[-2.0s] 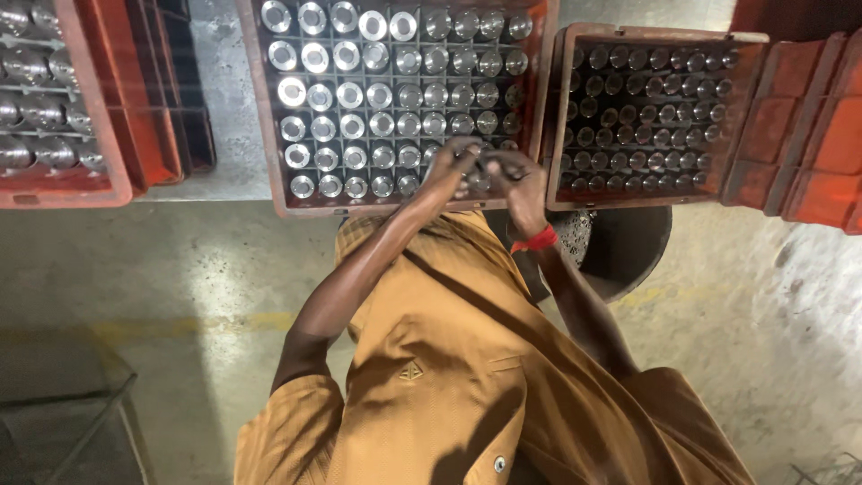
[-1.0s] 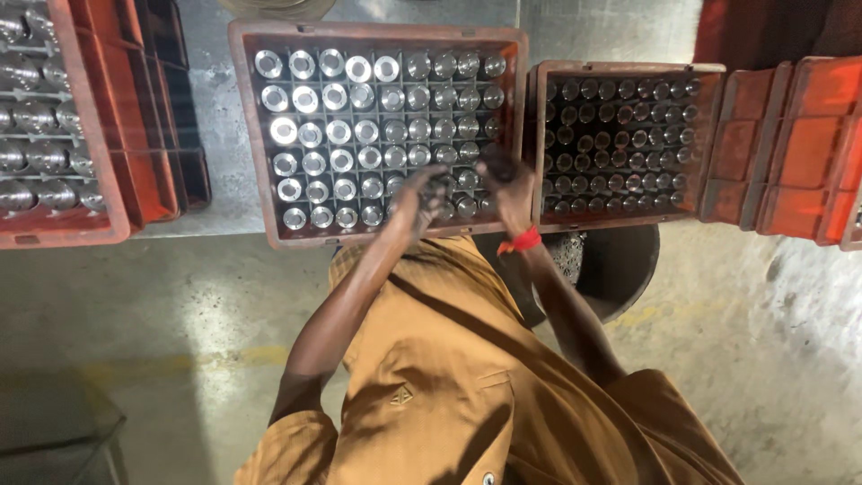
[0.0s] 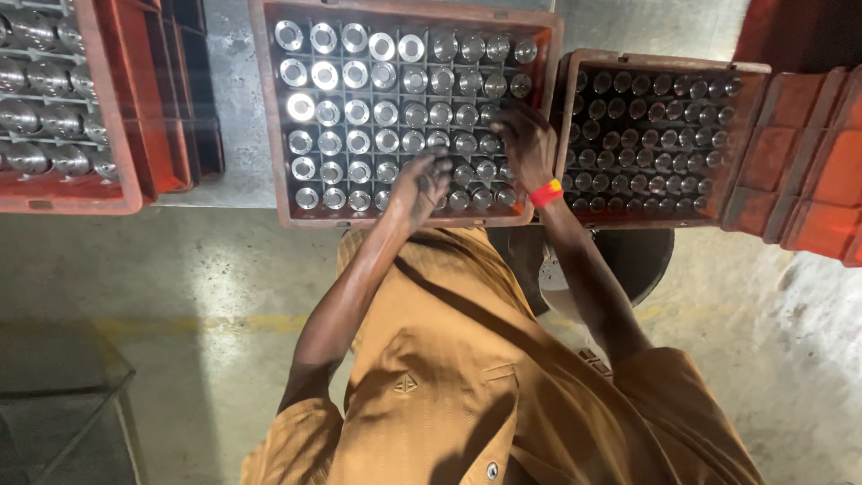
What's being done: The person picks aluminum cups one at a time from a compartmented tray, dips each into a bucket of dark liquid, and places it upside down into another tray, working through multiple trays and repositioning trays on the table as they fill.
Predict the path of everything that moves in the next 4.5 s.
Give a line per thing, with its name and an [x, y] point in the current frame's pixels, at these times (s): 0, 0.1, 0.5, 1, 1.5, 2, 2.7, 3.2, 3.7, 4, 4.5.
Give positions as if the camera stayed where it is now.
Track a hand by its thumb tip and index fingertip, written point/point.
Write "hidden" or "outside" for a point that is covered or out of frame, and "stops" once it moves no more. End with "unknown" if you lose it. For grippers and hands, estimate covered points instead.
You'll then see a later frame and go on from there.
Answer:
few small dark discs: [436, 181] [432, 184] [451, 175] [413, 172] hidden hidden hidden hidden hidden hidden hidden
handful of small dark discs: hidden hidden hidden hidden hidden hidden hidden hidden outside [483, 148] [458, 186]
left hand: [428, 155]/[443, 153] [428, 154]/[442, 158] [455, 156]/[462, 146] [384, 129]/[439, 116] [389, 116]/[440, 91] [340, 150]/[375, 123] [381, 183]/[375, 175] [379, 183]/[375, 176] [360, 170]/[355, 163] [429, 150]/[450, 141] [454, 160]/[472, 155]
right hand: [498, 122]/[500, 119] [493, 115]/[495, 113] [461, 163]/[453, 151] [504, 87]/[501, 76] [440, 155]/[440, 140] [503, 58]/[509, 51] outside outside outside [481, 106]/[474, 108] [504, 143]/[507, 134]

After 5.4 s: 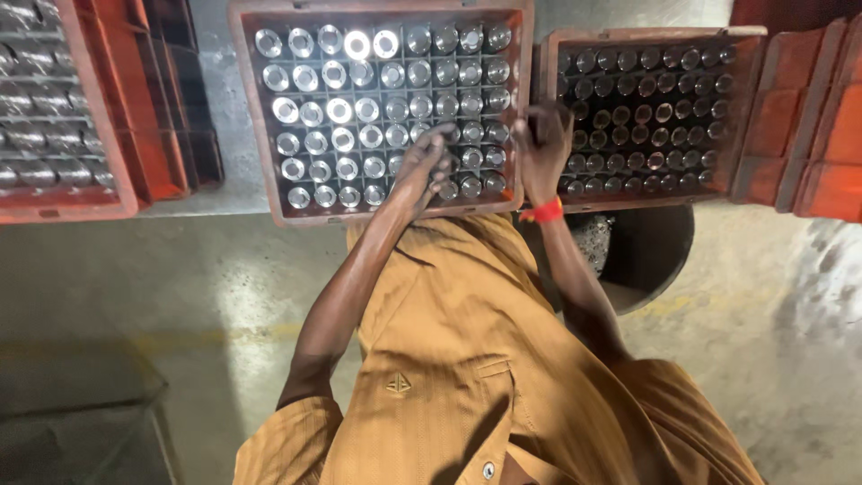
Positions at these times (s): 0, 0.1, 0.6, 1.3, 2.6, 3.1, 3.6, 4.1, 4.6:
handful of small dark discs: [436, 164] [453, 168] [436, 167] [433, 169] [396, 180] [392, 189] [394, 202] [418, 153] hidden
left hand: [443, 141]/[454, 130] [465, 153]/[470, 137] [432, 143]/[449, 139] [433, 143]/[450, 138] [397, 153]/[411, 150] [392, 162]/[411, 155] [387, 172]/[403, 167] [408, 151]/[401, 131] [297, 106]/[275, 118]
right hand: [508, 124]/[516, 118] [489, 152]/[490, 137] [503, 105]/[508, 106] [495, 115]/[498, 105] [526, 88]/[532, 76] [503, 70]/[507, 60] outside [442, 113]/[424, 121] outside

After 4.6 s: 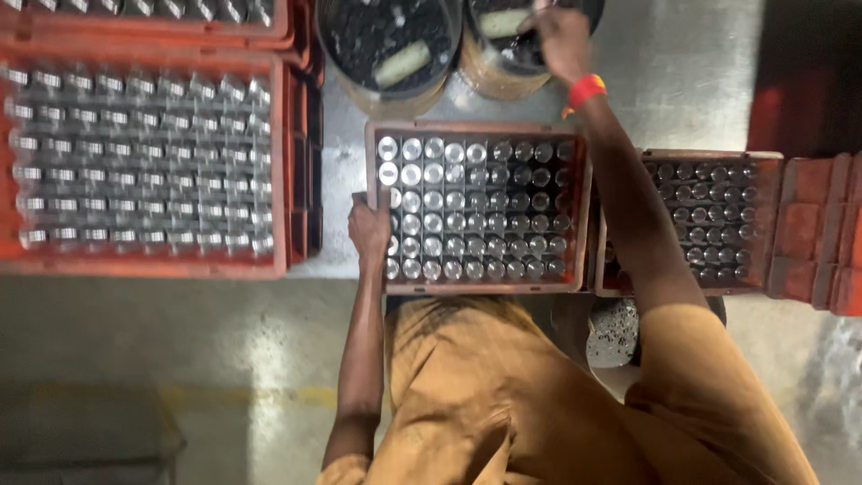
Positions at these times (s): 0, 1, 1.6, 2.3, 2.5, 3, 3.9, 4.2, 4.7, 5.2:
pale cylindrical tapping rod: [506, 23] [581, 169] [591, 244] [587, 250] [584, 236] [599, 208] [577, 169] [582, 143] [571, 124] [566, 147]
left hand: [388, 189]/[365, 197] [386, 185]/[363, 191] [378, 210]/[343, 203] [357, 223]/[331, 223] [358, 226]/[333, 226] [356, 225]/[332, 226] [359, 226]/[336, 224] stops
right hand: outside/[519, 10] [615, 150]/[603, 126] [580, 246]/[619, 218] [573, 256]/[584, 246] [566, 246]/[577, 232] [576, 219]/[587, 207] [574, 163]/[586, 150] [576, 135]/[579, 130] [556, 129]/[575, 111] [559, 154]/[575, 135]

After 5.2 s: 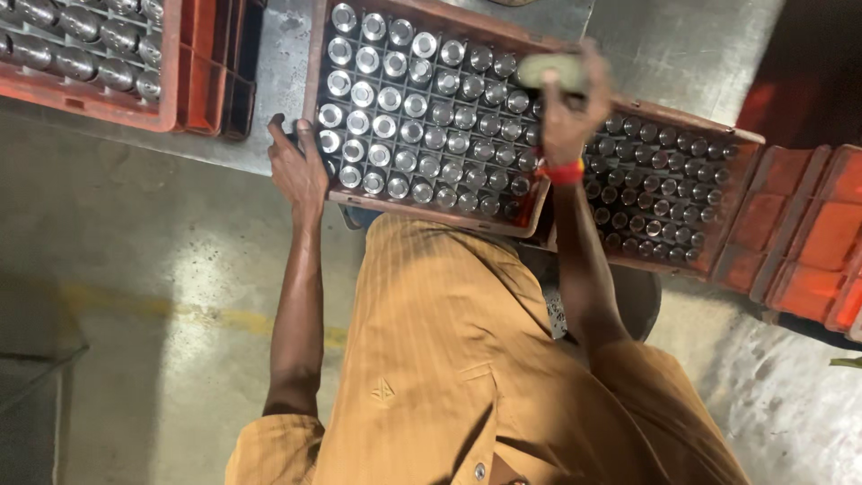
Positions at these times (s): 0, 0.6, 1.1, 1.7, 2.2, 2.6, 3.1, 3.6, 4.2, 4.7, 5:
pale cylindrical tapping rod: [554, 73] [558, 115] [539, 143] [536, 138] [528, 181] [528, 207] [487, 183] [448, 169] [451, 144] [493, 111] [501, 109]
left hand: [302, 120]/[278, 116] [301, 120]/[279, 115] [300, 120]/[278, 114] [301, 118]/[279, 114] [300, 117]/[279, 113] [298, 118]/[276, 115] [305, 119]/[283, 114] [323, 132]/[302, 119] [318, 134]/[303, 123] [304, 129]/[283, 122] [301, 131]/[279, 123]
right hand: [545, 80]/[567, 60] [545, 120]/[564, 100] [529, 152]/[545, 142] [522, 143]/[537, 131] [513, 191]/[526, 175] [505, 212]/[519, 201] [466, 193]/[480, 178] [451, 178]/[453, 166] [453, 150]/[465, 132] [471, 126]/[487, 101] [484, 116]/[503, 94]

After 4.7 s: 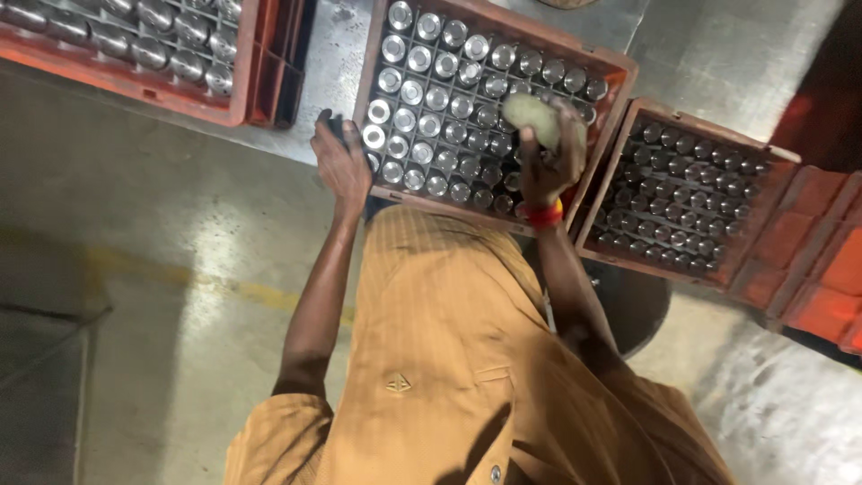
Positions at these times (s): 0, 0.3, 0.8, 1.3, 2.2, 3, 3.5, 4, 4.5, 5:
pale cylindrical tapping rod: [536, 119] [543, 116] [544, 84] [542, 94] [550, 61] [482, 38] [520, 49] [481, 24] [485, 104] [473, 104]
left hand: [347, 122]/[326, 113] [344, 123]/[323, 114] [349, 122]/[329, 110] [350, 122]/[329, 110] [353, 122]/[332, 110] [358, 122]/[338, 107] [359, 121]/[341, 107] [364, 123]/[345, 106] stops
right hand: [512, 131]/[531, 109] [525, 122]/[547, 102] [527, 91]/[547, 70] [545, 84]/[568, 61] [553, 48]/[579, 23] [465, 42]/[479, 17] [509, 55]/[525, 32] [479, 23]/outside [493, 95]/[508, 78] [464, 113]/[476, 95]

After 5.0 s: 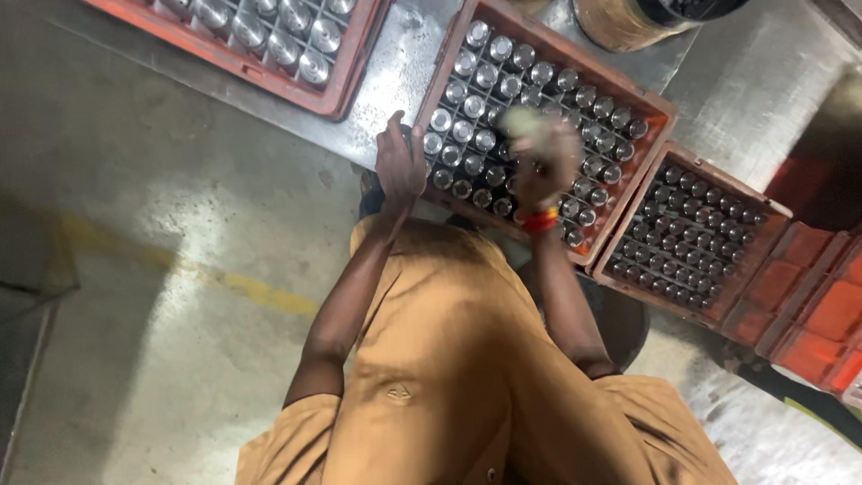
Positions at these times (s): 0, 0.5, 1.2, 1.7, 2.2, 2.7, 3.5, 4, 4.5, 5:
pale cylindrical tapping rod: [528, 127] [549, 147] [484, 178] [484, 199] [515, 184] [501, 198] [468, 160] [465, 153] [490, 136] [483, 139]
left hand: [416, 127]/[399, 111] [419, 128]/[403, 111] [418, 125]/[403, 110] [417, 127]/[403, 112] [419, 126]/[405, 113] [417, 126]/[405, 114] [396, 124]/[397, 120] [398, 125]/[401, 122] [400, 133]/[401, 124] [406, 133]/[403, 120]
right hand: [517, 133]/[534, 119] [531, 151]/[547, 139] [483, 183]/[496, 166] [471, 202]/[485, 186] [497, 201]/[511, 191] [494, 208]/[510, 204] [465, 167]/[475, 147] [451, 165]/[462, 147] [479, 144]/[496, 125] [483, 137]/[498, 118]

